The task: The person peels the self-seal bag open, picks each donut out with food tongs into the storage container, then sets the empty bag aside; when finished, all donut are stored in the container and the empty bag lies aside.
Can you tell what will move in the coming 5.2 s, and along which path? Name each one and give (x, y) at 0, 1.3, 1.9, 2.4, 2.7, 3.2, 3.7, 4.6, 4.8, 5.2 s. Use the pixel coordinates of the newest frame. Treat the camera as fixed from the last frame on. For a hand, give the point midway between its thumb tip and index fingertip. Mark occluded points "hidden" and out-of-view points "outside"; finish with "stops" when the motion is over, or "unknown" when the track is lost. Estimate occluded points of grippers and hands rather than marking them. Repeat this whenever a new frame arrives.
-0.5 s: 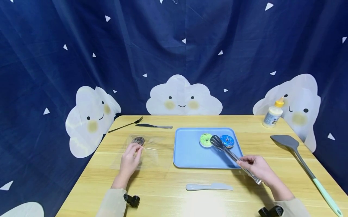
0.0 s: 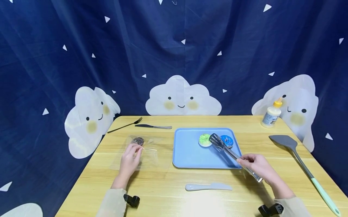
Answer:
metal food tongs: (234, 157) (196, 155) (181, 161) (170, 158) (166, 157) (157, 154) stops
left hand: (141, 149) (139, 151) (140, 150) (140, 150) (140, 151) (140, 151) (140, 151) (141, 152) (139, 153) (130, 154)
right hand: (239, 160) (202, 160) (186, 167) (175, 164) (169, 162) (162, 161) (156, 161) (157, 163) stops

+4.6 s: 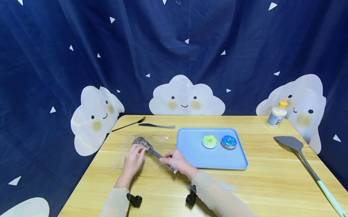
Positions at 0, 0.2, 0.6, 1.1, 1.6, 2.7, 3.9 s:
metal food tongs: (156, 154) (156, 154) (158, 154) (164, 155) (178, 157) (212, 162) (273, 153)
chocolate sprinkled donut: (139, 143) (139, 143) (140, 144) (144, 144) (155, 142) (190, 141) (190, 141)
left hand: (144, 151) (142, 151) (134, 153) (131, 155) (131, 156) (132, 155) (136, 152)
right hand: (160, 162) (160, 161) (162, 161) (168, 162) (181, 164) (215, 168) (279, 163)

